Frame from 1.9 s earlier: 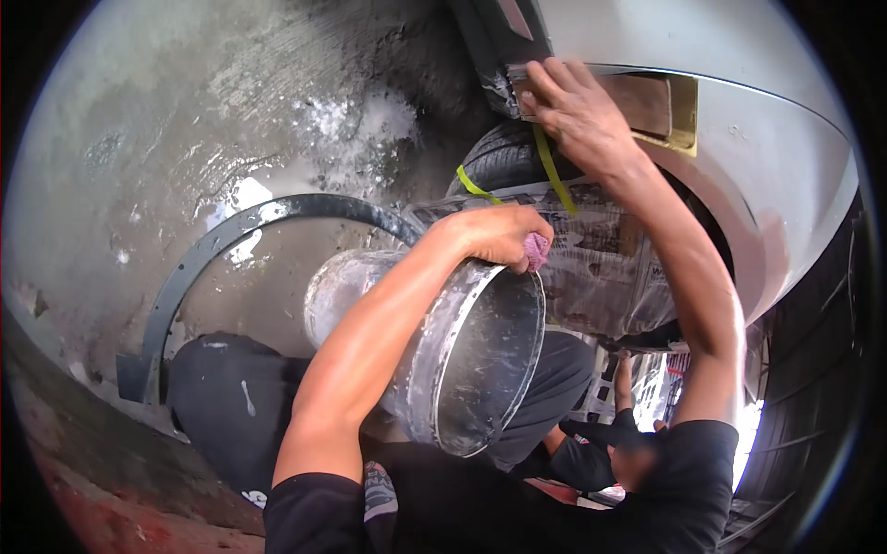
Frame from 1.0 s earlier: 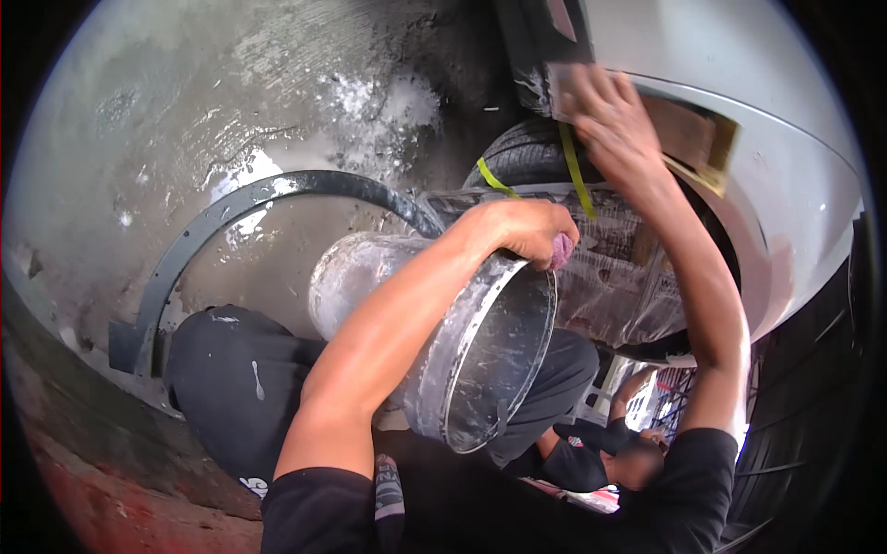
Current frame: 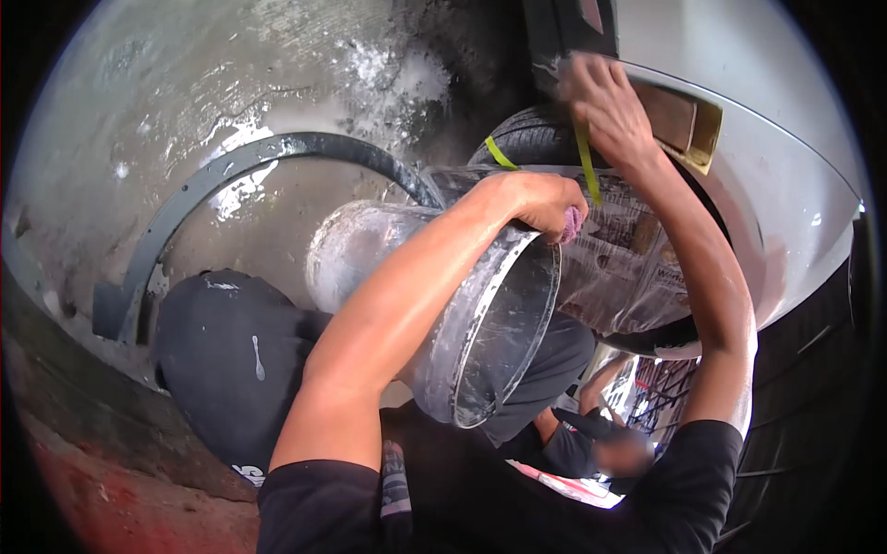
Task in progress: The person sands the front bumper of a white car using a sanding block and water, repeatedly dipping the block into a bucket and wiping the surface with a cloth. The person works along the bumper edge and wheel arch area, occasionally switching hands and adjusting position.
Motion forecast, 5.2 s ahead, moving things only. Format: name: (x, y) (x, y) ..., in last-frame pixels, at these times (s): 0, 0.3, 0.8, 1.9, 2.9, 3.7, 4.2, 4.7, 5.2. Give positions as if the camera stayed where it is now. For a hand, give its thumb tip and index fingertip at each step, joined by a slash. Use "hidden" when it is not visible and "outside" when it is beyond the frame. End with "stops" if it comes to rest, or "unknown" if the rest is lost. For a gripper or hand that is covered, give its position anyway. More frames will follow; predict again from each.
long sanding block with yellow-backed sandpaper: (654, 116) (652, 120) (642, 151) (647, 148) (645, 122) (651, 134) (700, 159) (664, 134) (683, 145)
right hand: (577, 117)/(579, 101) (575, 121)/(576, 101) (575, 139)/(576, 120) (580, 132)/(580, 112) (573, 121)/(574, 112) (595, 132)/(588, 103) (636, 137)/(627, 106) (601, 121)/(593, 94) (613, 124)/(608, 95)

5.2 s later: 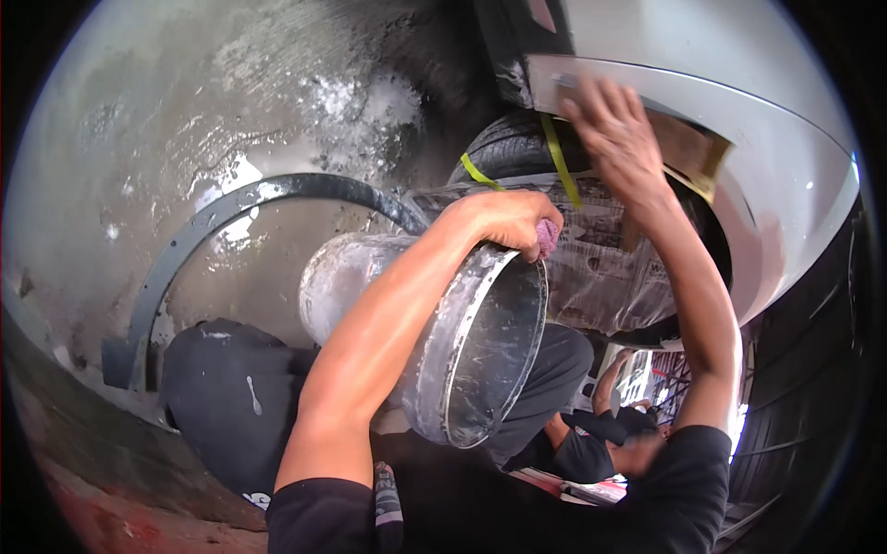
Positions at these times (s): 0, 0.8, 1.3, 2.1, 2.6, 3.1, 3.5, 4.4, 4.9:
long sanding block with yellow-backed sandpaper: (663, 140) (660, 205) (519, 359) (520, 306) (495, 295) (543, 307) (546, 324) stops
pink cloth: (546, 237) (494, 149) (512, 58) (524, 229) (508, 226) (531, 310) (608, 318) (562, 292) (608, 324)
left hand: (530, 258)/(545, 248) (519, 163)/(506, 152) (520, 78)/(530, 54) (521, 258)/(524, 241) (500, 251)/(510, 241) (548, 300)/(535, 257) (396, 297)/(388, 282) (344, 312)/(339, 294) (457, 294)/(451, 269)
right hand: (588, 129)/(580, 99) (601, 182)/(594, 138) (531, 339)/(520, 303) (528, 291)/(551, 264) (500, 288)/(534, 252) (547, 347)/(583, 300) (608, 323)/(617, 297) (564, 292)/(573, 271) (609, 319)/(609, 313)

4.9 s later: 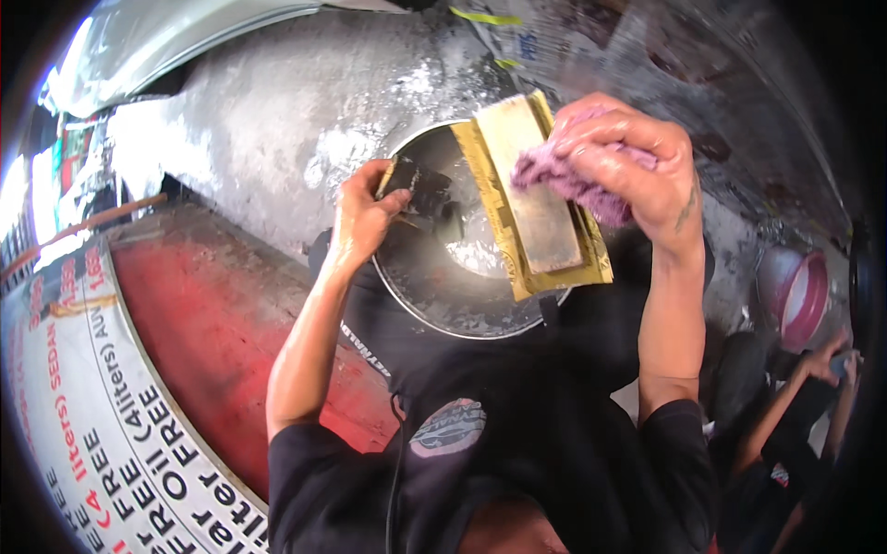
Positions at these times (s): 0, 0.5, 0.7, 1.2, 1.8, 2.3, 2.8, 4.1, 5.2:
pink cloth: (582, 169) (410, 137) (439, 148) (465, 98) outside hidden hidden hidden hidden
small folded dark sandpaper: (416, 191) (365, 166) (369, 133) (405, 63) (352, 16) (377, 0) outside outside outside
left hand: (406, 192)/(402, 176) (341, 169)/(345, 141) (376, 175)/(374, 147) (405, 196)/(389, 158) (363, 31)/(353, 24) (396, 5)/outside (382, 3)/outside (385, 4)/outside (374, 0)/outside
right hand: (578, 157)/(558, 146) (390, 160)/(400, 127) (393, 127)/(412, 125) (421, 62)/(439, 55) outside unknown

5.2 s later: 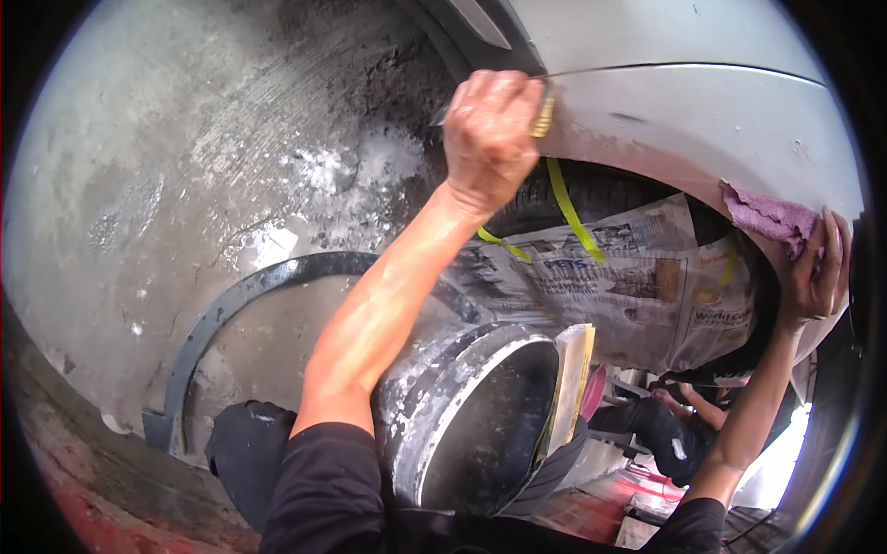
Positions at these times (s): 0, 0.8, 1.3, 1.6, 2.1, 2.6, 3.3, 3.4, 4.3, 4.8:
small folded dark sandpaper: (541, 111) (526, 113) (575, 117) (558, 108) (516, 111) (562, 111) (577, 120) (535, 111) (577, 111) (515, 112)
left hand: (519, 109)/(540, 85) (515, 114)/(530, 92) (540, 115)/(556, 95) (538, 103)/(556, 81) (506, 111)/(524, 87) (528, 102)/(547, 80) (546, 111)/(564, 91) (521, 107)/(540, 89) (549, 101)/(566, 85) (508, 109)/(519, 88)

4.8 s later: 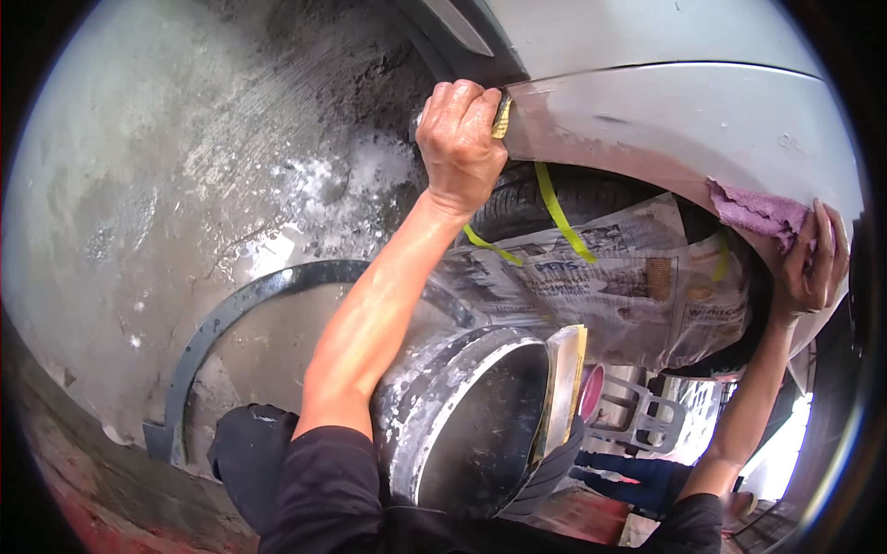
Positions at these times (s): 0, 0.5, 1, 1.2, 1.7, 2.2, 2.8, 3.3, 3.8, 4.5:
small folded dark sandpaper: (500, 116) (563, 111) (513, 118) (551, 120) (501, 117) (587, 124) (533, 115) (484, 149) (477, 156) (483, 163)
left hand: (494, 113)/(504, 92) (524, 109)/(543, 90) (512, 111)/(521, 91) (526, 104)/(544, 87) (502, 110)/(513, 89) (542, 120)/(556, 99) (527, 109)/(538, 89) (474, 149)/(496, 105) (468, 163)/(477, 94) (476, 171)/(489, 99)

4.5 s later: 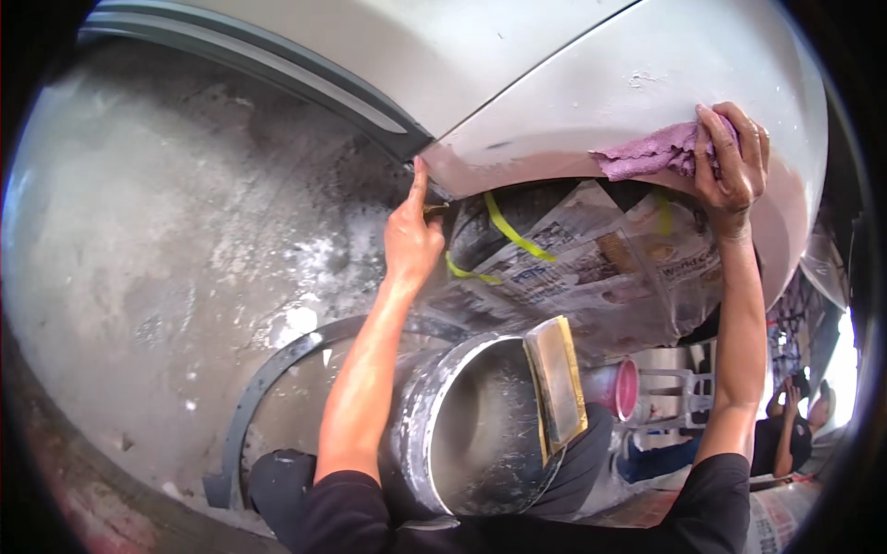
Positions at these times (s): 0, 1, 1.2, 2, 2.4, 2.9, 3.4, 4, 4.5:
pink cloth: (663, 151) (648, 368) (724, 379) (727, 385) (722, 431) outside hidden hidden hidden
small folded dark sandpaper: (435, 209) (593, 378) (715, 382) (714, 309) (732, 361) outside outside (48, 388) (32, 350)
white car door: (416, 39) (416, 39) (416, 39) (416, 39) (416, 39) (416, 39) outside outside outside
left hand: (434, 217)/(423, 159) (574, 359)/(559, 345) (726, 367)/(719, 355) unknown
right hand: (706, 128)/(703, 105) (648, 358)/(619, 326) (729, 392)/(692, 367) (724, 342)/(718, 358) (755, 382)/(732, 406) outside outside (31, 390)/(34, 377) unknown

